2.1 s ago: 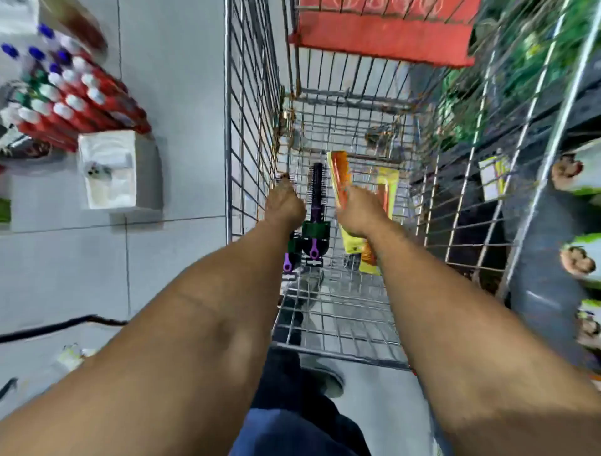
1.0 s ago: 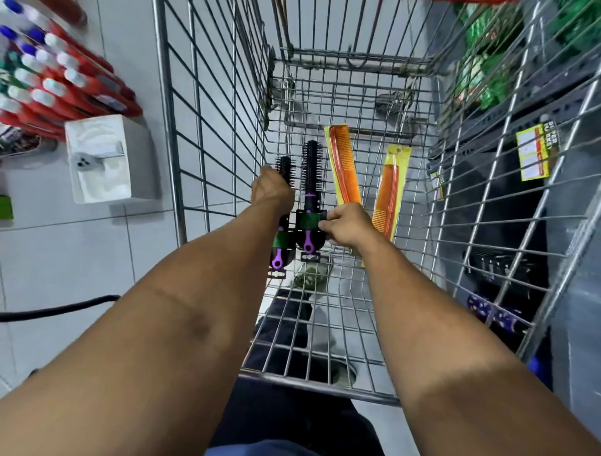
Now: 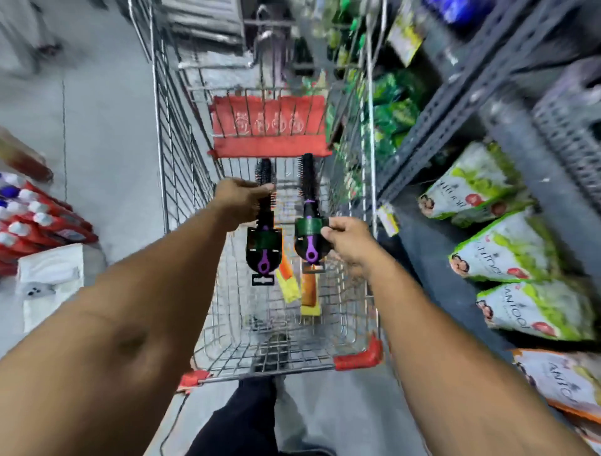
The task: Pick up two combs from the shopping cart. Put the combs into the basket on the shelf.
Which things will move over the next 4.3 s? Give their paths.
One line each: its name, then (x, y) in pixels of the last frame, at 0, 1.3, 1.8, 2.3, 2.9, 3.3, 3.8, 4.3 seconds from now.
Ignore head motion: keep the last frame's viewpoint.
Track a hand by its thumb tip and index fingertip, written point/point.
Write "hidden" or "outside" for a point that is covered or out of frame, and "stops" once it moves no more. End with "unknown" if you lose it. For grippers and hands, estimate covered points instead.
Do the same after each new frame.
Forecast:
black and purple round hairbrush: (265, 224) outside outside outside outside outside outside outside
black and purple round hairbrush: (310, 212) outside outside outside outside outside outside outside
left hand: (275, 190)/(267, 194) outside outside outside outside outside outside outside
right hand: (326, 233)/(318, 227) outside outside outside outside outside outside outside

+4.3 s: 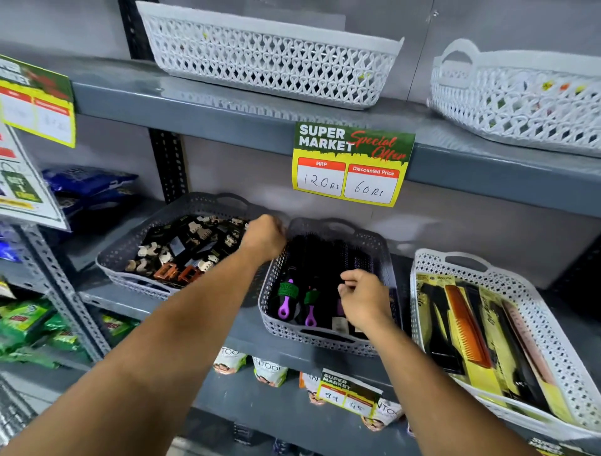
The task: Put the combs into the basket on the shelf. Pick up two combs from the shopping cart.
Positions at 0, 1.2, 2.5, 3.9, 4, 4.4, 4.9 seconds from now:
orange comb on yellow card: hidden outside outside outside outside outside (138, 314)
orange comb on yellow card: hidden outside outside outside outside outside (216, 307)
left hand: (279, 232)/(278, 236) outside outside outside outside outside (141, 296)/(119, 305)
right hand: (342, 284)/(341, 275) outside outside outside outside outside (231, 289)/(226, 310)

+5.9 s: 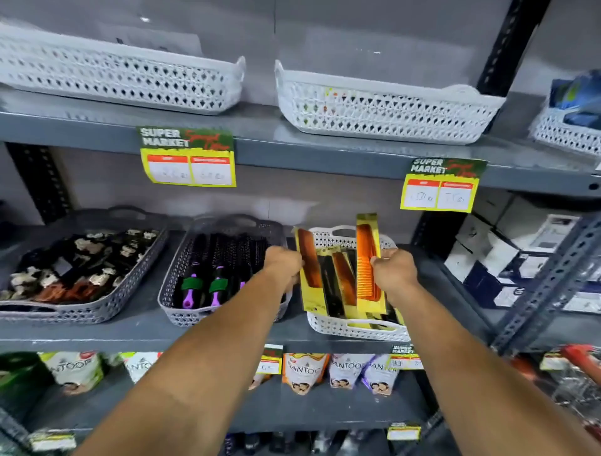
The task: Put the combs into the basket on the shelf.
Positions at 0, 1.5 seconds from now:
orange comb on yellow card: (310, 269) (330, 284)
orange comb on yellow card: (368, 263) (367, 279)
left hand: (300, 265)/(293, 260) (330, 267)/(338, 271)
right hand: (375, 257)/(372, 258) (380, 282)/(374, 278)

